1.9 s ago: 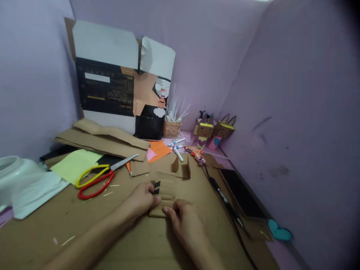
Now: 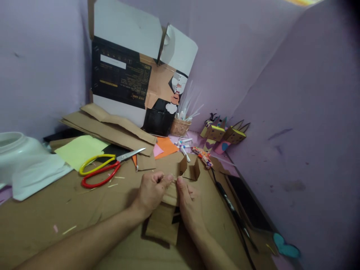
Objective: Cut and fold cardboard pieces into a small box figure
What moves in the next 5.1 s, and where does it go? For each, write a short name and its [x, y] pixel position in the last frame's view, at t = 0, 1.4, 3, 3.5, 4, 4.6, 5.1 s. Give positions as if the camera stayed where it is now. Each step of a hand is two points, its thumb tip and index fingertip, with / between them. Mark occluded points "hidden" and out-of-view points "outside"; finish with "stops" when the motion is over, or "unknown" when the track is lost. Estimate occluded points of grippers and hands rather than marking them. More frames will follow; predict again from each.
creased cardboard strip with black marks: [165, 213] [171, 192] [158, 213] [159, 212] [161, 211] [161, 217] [166, 210]
left hand: [171, 176]/[159, 187] [170, 186]/[170, 187] [150, 222]/[151, 227] unknown
right hand: [179, 179]/[180, 197] [175, 202]/[171, 193] [167, 224]/[164, 224] unknown

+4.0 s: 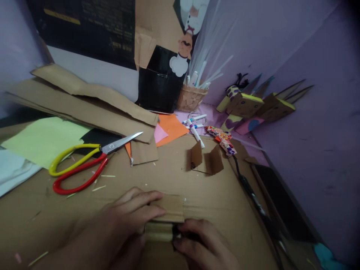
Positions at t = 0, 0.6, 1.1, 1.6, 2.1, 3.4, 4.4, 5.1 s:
creased cardboard strip with black marks: [164, 229] [165, 239] [173, 234] [168, 239] [167, 260] [171, 268] [174, 214] [154, 263]
left hand: [139, 230]/[166, 212] [158, 210]/[165, 216] [162, 214]/[165, 218] [154, 214]/[154, 219] [154, 227]/[164, 230] [164, 255]/[166, 237] [177, 210]/[180, 192] [155, 173]/[148, 192]
right hand: [183, 246]/[174, 248] [173, 223]/[171, 210] [176, 214]/[173, 213] [183, 218]/[175, 218] [180, 229]/[173, 234] [181, 244]/[185, 231] [174, 214]/[166, 196] [158, 253]/[156, 227]

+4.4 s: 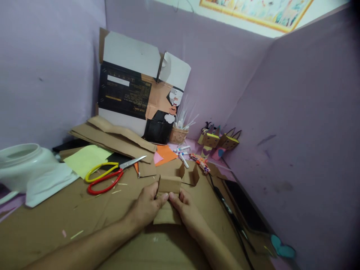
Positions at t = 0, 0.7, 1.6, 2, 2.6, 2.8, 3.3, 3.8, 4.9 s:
creased cardboard strip with black marks: [168, 198] [158, 217] [170, 187] [172, 194] [174, 199] [171, 201] [173, 219] [172, 198] [169, 205]
left hand: [170, 194]/[172, 188] [159, 172]/[154, 185] [168, 192]/[161, 200] [162, 203]/[157, 216] [161, 206]/[165, 211] [169, 206]/[176, 187] [174, 208]/[170, 220] [167, 194]/[161, 210] [164, 196]/[165, 204]
right hand: [168, 193]/[164, 188] [161, 205]/[158, 202] [175, 198]/[180, 195] [179, 195]/[184, 195] [179, 194]/[184, 180] [176, 198]/[177, 188] [174, 198]/[175, 209] [180, 190]/[177, 202] [176, 214]/[180, 194]

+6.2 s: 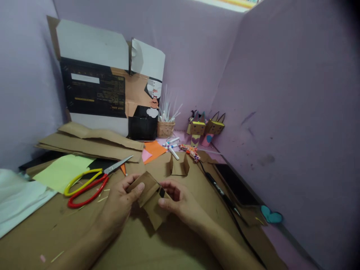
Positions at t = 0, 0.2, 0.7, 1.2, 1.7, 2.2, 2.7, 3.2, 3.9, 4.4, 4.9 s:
creased cardboard strip with black marks: [150, 199] [157, 204] [158, 207] [160, 207] [162, 190] [162, 195] [160, 196] [158, 203] [159, 195] [162, 201] [161, 200]
left hand: [148, 184]/[146, 178] [156, 193]/[154, 186] [159, 203]/[157, 205] [160, 205]/[160, 207] [160, 190]/[153, 191] [164, 192]/[163, 183] [161, 194]/[161, 192] [162, 198]/[163, 191] [153, 192]/[157, 184] [155, 198]/[166, 200] [152, 198]/[172, 190]
right hand: [157, 204]/[158, 191] [159, 201]/[161, 205] [164, 201]/[158, 202] [164, 200]/[161, 200] [161, 191]/[158, 187] [165, 191]/[160, 190] [165, 190]/[160, 193] [165, 194]/[164, 200] [168, 187]/[164, 179] [169, 185]/[166, 182] [164, 193]/[165, 181]

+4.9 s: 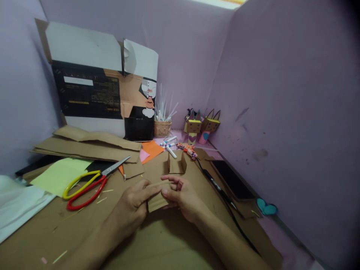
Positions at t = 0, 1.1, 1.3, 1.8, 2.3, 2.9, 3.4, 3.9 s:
creased cardboard strip with black marks: [159, 198] [153, 197] [154, 199] [157, 202] [159, 190] [153, 199] [158, 191] [152, 183]
left hand: [149, 196]/[169, 189] [158, 194]/[158, 194] [156, 191]/[154, 201] [156, 186]/[150, 203] [162, 185]/[157, 206] [154, 184]/[147, 201] [160, 187]/[157, 207] unknown
right hand: [160, 192]/[162, 179] [155, 197]/[157, 188] [155, 197]/[157, 192] [164, 184]/[164, 197] [168, 174]/[166, 184] [162, 180]/[162, 191] [168, 177]/[167, 189] [165, 177]/[160, 195]

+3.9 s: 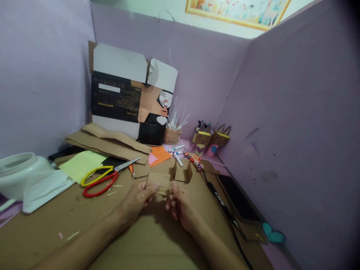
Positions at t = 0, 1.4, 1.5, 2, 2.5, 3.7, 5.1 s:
creased cardboard strip with black marks: [160, 184] [167, 196] [167, 198] [165, 192] [159, 197] [147, 181] hidden
right hand: [172, 181]/[165, 197] [166, 190]/[166, 188] [166, 191]/[168, 191] [162, 194]/[161, 187] [168, 189]/[168, 192] [184, 175]/[189, 170] [188, 173]/[183, 173]

